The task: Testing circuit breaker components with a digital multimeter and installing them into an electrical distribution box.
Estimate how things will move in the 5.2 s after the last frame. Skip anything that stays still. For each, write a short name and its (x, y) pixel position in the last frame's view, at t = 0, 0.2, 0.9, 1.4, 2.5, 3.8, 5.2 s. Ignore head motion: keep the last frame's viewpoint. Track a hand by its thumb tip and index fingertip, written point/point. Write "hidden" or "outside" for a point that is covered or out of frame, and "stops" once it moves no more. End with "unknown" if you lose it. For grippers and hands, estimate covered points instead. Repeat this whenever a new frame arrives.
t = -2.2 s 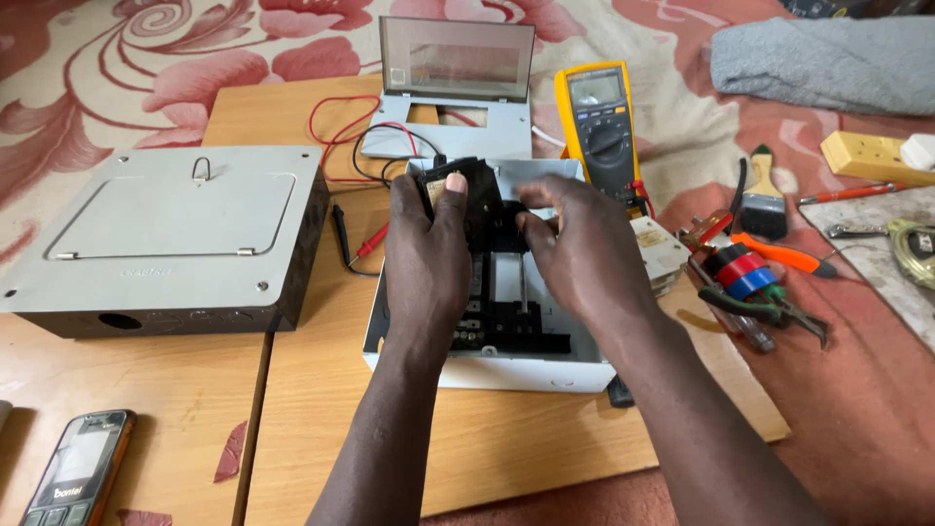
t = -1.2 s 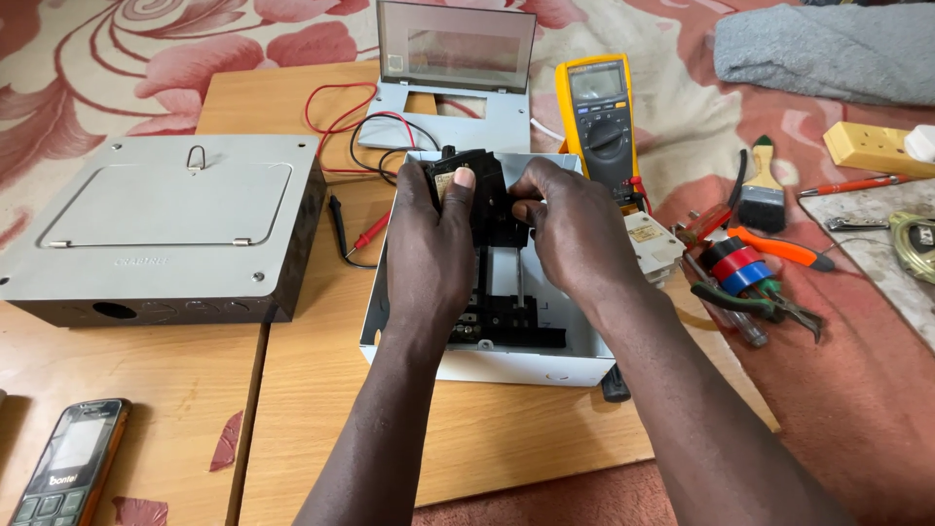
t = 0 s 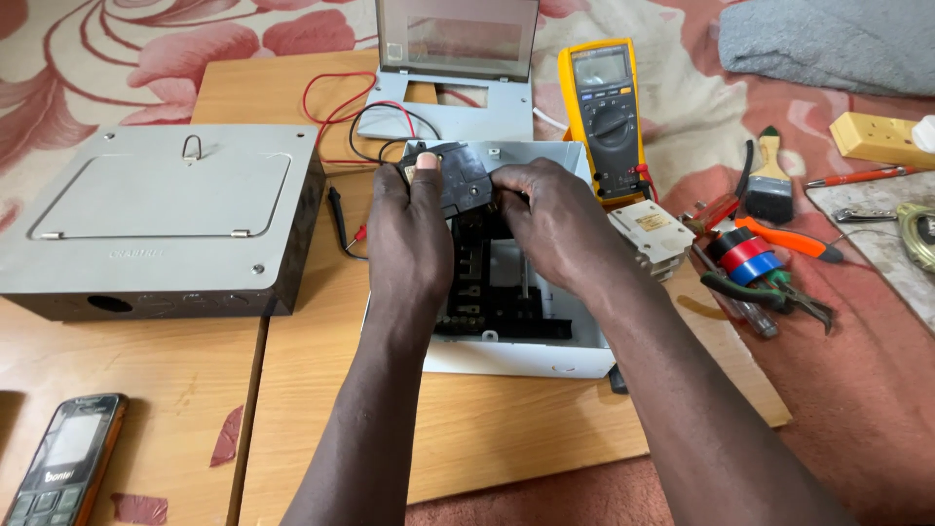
black circuit breaker with gold label: (491, 222) (490, 221) (503, 215) (503, 215) (494, 217) (498, 210) (510, 208)
left hand: (430, 156)/(427, 188) (432, 155)/(429, 189) (423, 152)/(415, 169) (421, 155)/(421, 169) (430, 150)/(429, 186) (448, 152)/(434, 178) (447, 134)/(446, 163)
right hand: (512, 197)/(484, 187) (507, 197)/(484, 186) (548, 151)/(549, 184) (518, 159)/(542, 189) (482, 150)/(517, 179) (499, 182)/(498, 201) (553, 147)/(535, 143)

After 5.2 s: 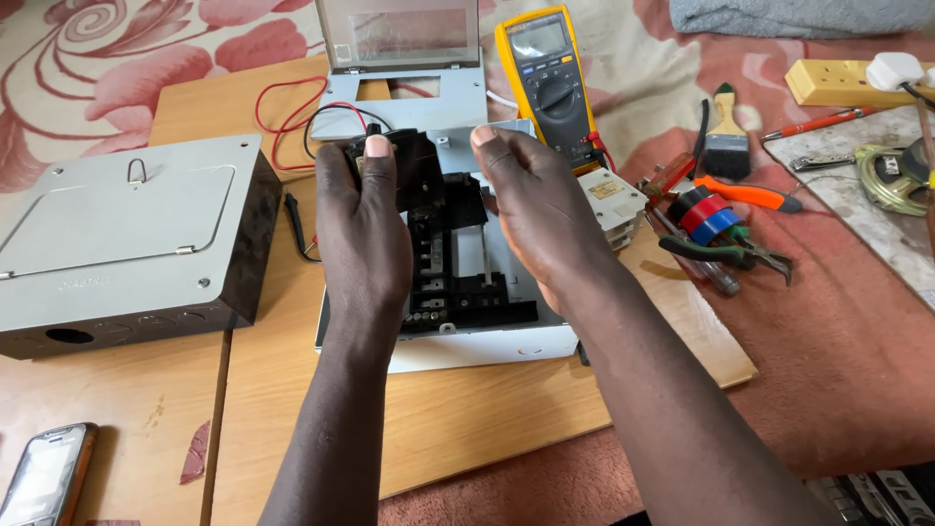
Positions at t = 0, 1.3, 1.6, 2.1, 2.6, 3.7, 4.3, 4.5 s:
black circuit breaker with white label: (403, 167) (528, 146) (529, 146) (532, 150) (531, 150) (520, 155) stops
black circuit breaker with gold label: (456, 202) (475, 202) (476, 204) (478, 207) (480, 208) (453, 205) stops
left hand: (376, 135)/(383, 164) (470, 217)/(469, 195) (469, 215)/(472, 199) (472, 210)/(473, 198) (473, 216)/(478, 193) (443, 215)/(434, 206) (451, 220)/(454, 188) (452, 219)/(459, 184)
right hand: (484, 137)/(476, 134) (555, 140)/(557, 148) (555, 139)/(557, 149) (559, 140)/(561, 152) (557, 142)/(559, 153) (550, 145)/(550, 150) stops

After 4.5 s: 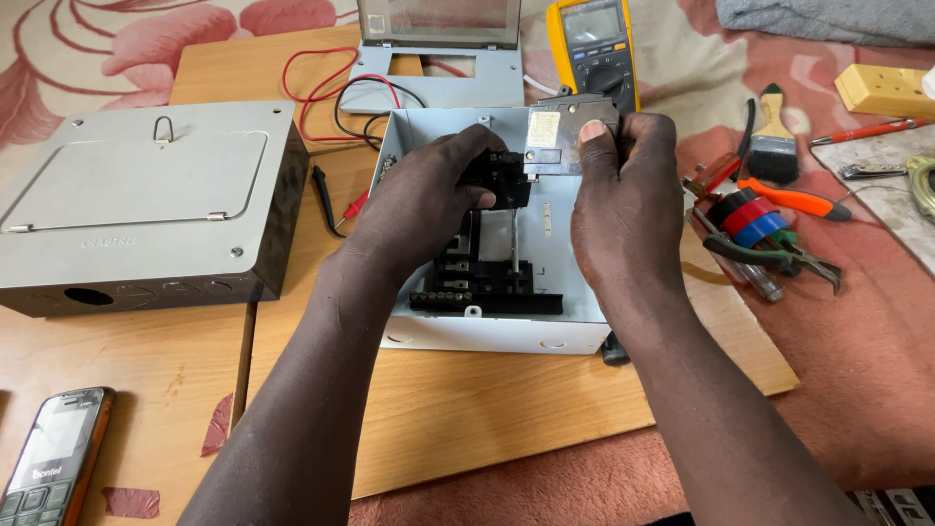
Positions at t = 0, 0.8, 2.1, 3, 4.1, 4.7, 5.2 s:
black circuit breaker with white label: (567, 136) (570, 155) (530, 238) stops
left hand: (491, 197)/(500, 160) (477, 192)/(500, 156) (469, 179)/(478, 139) (467, 176)/(468, 164) (469, 179)/(465, 159) (483, 181)/(486, 153) (490, 174)/(496, 153)
right hand: (605, 124)/(607, 127) (604, 135)/(621, 111) (520, 176)/(508, 140) (516, 172)/(500, 142) (514, 175)/(499, 144) (506, 162)/(497, 149) (513, 165)/(509, 158)

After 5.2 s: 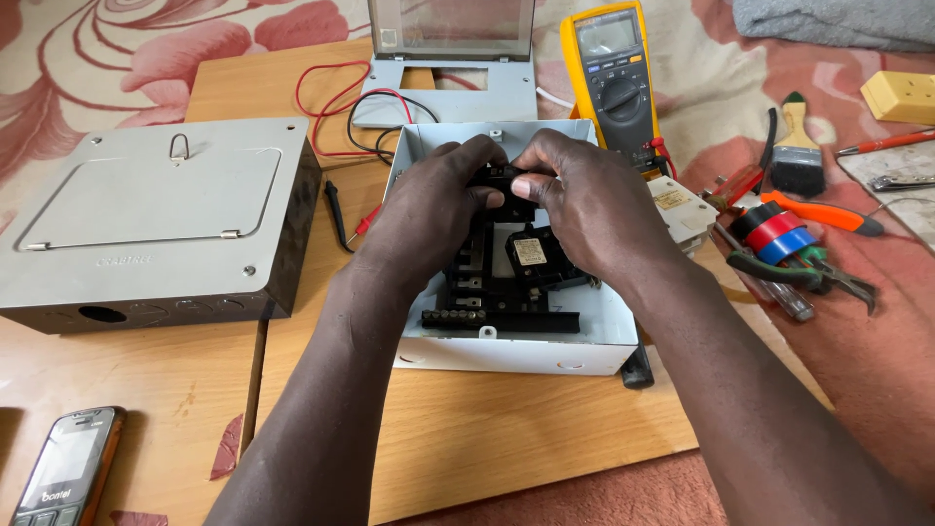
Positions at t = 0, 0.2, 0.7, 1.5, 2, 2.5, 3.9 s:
black circuit breaker with gold label: (501, 191) (502, 193) (511, 192) (501, 188) (503, 194) (495, 192) (517, 129)
open light gray distribution box: (494, 250) (494, 250) (494, 250) (494, 250) (494, 250) (501, 243) (485, 201)
left hand: (501, 192)/(506, 169) (506, 191)/(507, 177) (513, 189)/(515, 188) (500, 208)/(495, 165) (499, 213)/(498, 157) (423, 198)/(356, 167) (384, 197)/(368, 149)
right hand: (524, 182)/(520, 175) (524, 184)/(520, 178) (523, 186)/(527, 181) (524, 181)/(524, 170) (529, 199)/(531, 173) (516, 213)/(522, 171) (531, 163)/(545, 105)

